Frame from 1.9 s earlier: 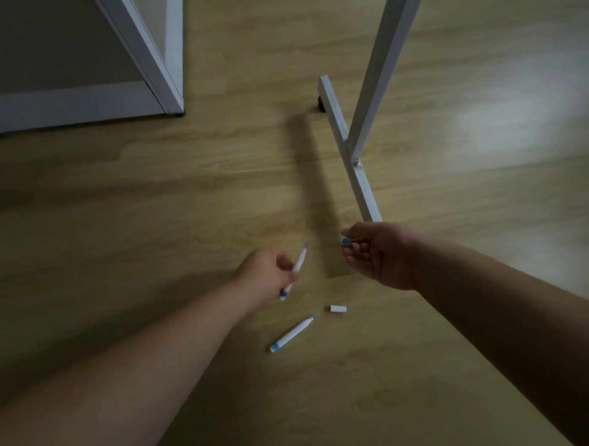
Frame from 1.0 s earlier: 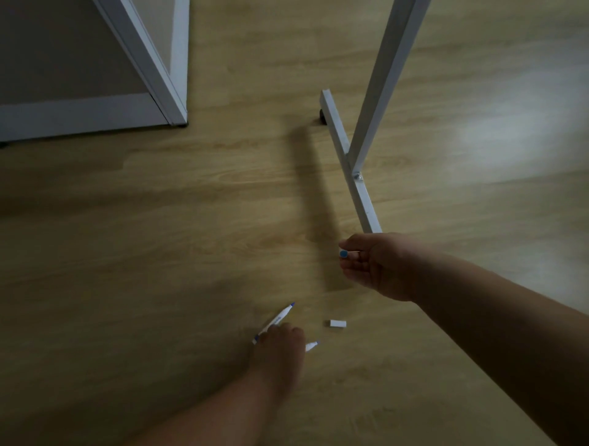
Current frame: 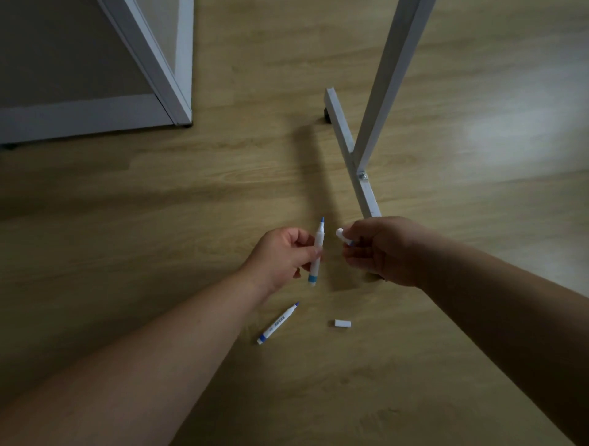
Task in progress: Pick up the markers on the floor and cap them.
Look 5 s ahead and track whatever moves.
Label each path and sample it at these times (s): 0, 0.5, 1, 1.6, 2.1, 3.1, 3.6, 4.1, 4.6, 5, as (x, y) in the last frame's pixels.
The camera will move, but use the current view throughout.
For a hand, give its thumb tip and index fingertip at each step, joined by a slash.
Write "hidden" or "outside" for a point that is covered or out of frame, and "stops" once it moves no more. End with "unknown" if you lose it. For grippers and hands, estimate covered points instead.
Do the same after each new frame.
white marker with dark blue band: (278, 323) (278, 323) (278, 323) (278, 323) (278, 323) (282, 279) (287, 231) (299, 250) (304, 263) (297, 270)
white marker with light blue band: (318, 252) (314, 261) (313, 264) (313, 314) (306, 327) (294, 339) stops
white cap with light blue end: (344, 236) (336, 230) (328, 244) hidden hidden hidden hidden hidden hidden hidden
white cap with dark blue end: (342, 324) (342, 324) (342, 324) (342, 324) (342, 324) (327, 279) (322, 243) (324, 226) (318, 238) (312, 249)
left hand: (319, 251)/(317, 249) (318, 259)/(317, 252) (319, 264)/(317, 257) (308, 319)/(305, 320) (294, 331)/(296, 329) (284, 270)/(282, 273) (291, 221)/(288, 220) (300, 245)/(301, 241) (309, 261)/(306, 253) (304, 265)/(302, 259)
right hand: (339, 234)/(337, 235) (336, 227)/(332, 227) (331, 236)/(327, 231) (346, 265)/(345, 262) (344, 324)/(341, 310) (322, 280)/(329, 284) (317, 239)/(318, 244) (324, 225)/(324, 225) (323, 225)/(318, 226) (316, 238)/(311, 235)

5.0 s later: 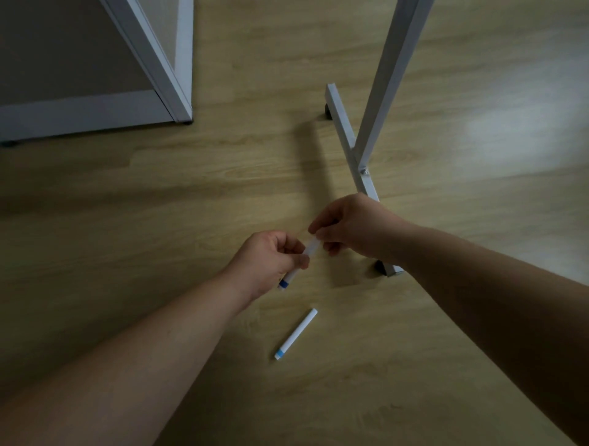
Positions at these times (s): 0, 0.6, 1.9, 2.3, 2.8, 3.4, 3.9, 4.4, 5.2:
white marker with dark blue band: (300, 260) (284, 312) (261, 281) outside hidden hidden hidden hidden hidden
white marker with light blue band: (296, 334) (296, 334) (317, 282) (243, 287) hidden hidden hidden hidden hidden
left hand: (306, 260)/(304, 254) (291, 312)/(285, 307) (268, 277)/(269, 271) (163, 303)/(169, 288) unknown
right hand: (318, 232)/(313, 229) (321, 327)/(326, 331) (313, 276)/(316, 279) (254, 278)/(255, 277) unknown

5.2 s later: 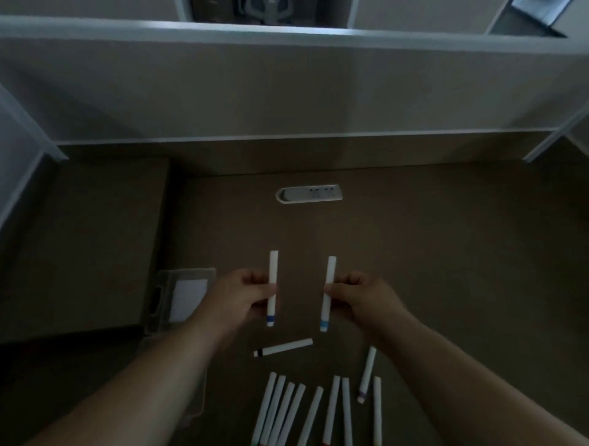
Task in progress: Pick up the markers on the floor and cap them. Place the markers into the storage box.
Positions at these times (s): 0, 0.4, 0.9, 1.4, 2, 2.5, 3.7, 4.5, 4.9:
white marker with dark blue band: (272, 288) (281, 277) (277, 271) (274, 284) (271, 296) stops
white marker with light blue band: (328, 294) (330, 289) (324, 283) (318, 296) (317, 298) (317, 298) (325, 296) (272, 259) (273, 260)
clear plastic storage box: (179, 333) (179, 333) (179, 333) (179, 333) (179, 333) (182, 338) (256, 296) stops
left hand: (272, 287)/(276, 281) (279, 286)/(278, 278) (275, 280)/(273, 274) (275, 293)/(274, 291) (250, 289)/(250, 289) (204, 358)/(199, 317) (282, 309)/(268, 271) (249, 312)/(241, 280) (247, 315)/(242, 281)
right hand: (325, 290)/(324, 288) (328, 284)/(326, 283) (321, 278)/(321, 275) (311, 289)/(315, 287) (314, 287)/(318, 288) (311, 290)/(316, 289) (320, 289)/(320, 287) (268, 252)/(269, 253) (268, 261)/(272, 258)

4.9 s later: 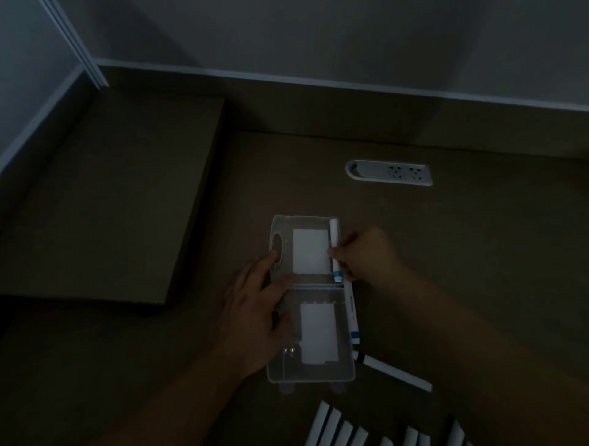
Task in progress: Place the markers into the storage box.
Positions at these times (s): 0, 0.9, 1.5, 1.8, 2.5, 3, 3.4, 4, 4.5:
white marker with dark blue band: (352, 313) (362, 310) (326, 250) stops
white marker with black band: (393, 372) (393, 372) (393, 372) (393, 372) (393, 372) (408, 382) (343, 276) (321, 257) (324, 246)
right hand: (328, 250)/(335, 247) (349, 299)/(356, 299) (316, 242)/(326, 241) (313, 244)/(323, 240) (348, 277)/(350, 278) (382, 362)/(380, 355) (325, 253)/(330, 249) (316, 239)/(323, 238) (323, 232)/(323, 228)

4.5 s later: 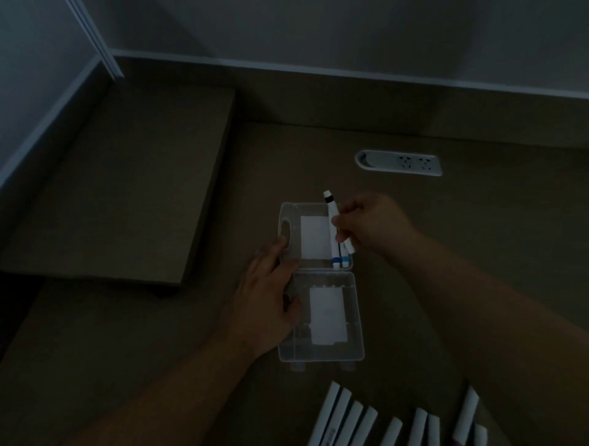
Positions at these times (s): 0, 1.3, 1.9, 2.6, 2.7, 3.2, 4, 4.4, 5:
white marker with black band: (340, 223) (382, 260) (385, 256) (326, 237) (327, 239) stops
white marker with purple band: (466, 417) (466, 417) (466, 417) (466, 417) (466, 417) (466, 417) (466, 417) (466, 417) (476, 425)
left hand: (304, 298)/(302, 252) (303, 297)/(299, 253) (303, 299)/(301, 255) (304, 299)/(304, 255) (304, 299)/(305, 256) (304, 300)/(304, 257) (304, 299)/(307, 260) (303, 301)/(313, 268) (299, 296)/(306, 265)
right hand: (334, 218)/(334, 214) (384, 263)/(376, 255) (376, 248)/(391, 249) (325, 230)/(333, 230) (327, 230)/(334, 230) (314, 235)/(334, 232) (375, 268)/(383, 274) (438, 328)/(448, 338) (461, 393)/(479, 407)

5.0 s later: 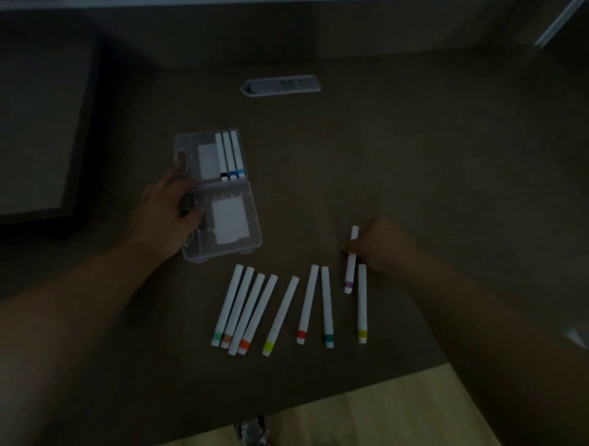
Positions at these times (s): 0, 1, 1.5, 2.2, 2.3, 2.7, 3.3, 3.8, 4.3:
white marker with purple band: (352, 259) (202, 148) (210, 158) stops
white marker with yellow band: (363, 303) (363, 303) (363, 303) (363, 303) (363, 303) (363, 303) (363, 303) (351, 271) (216, 151)
right hand: (344, 246)/(356, 249) (200, 144)/(214, 148) (201, 153)/(221, 154) (209, 169)/(224, 164) (208, 169)/(221, 160) (243, 163)/(248, 167) (356, 266)/(377, 277) (342, 266)/(353, 270) (205, 147)/(218, 152)

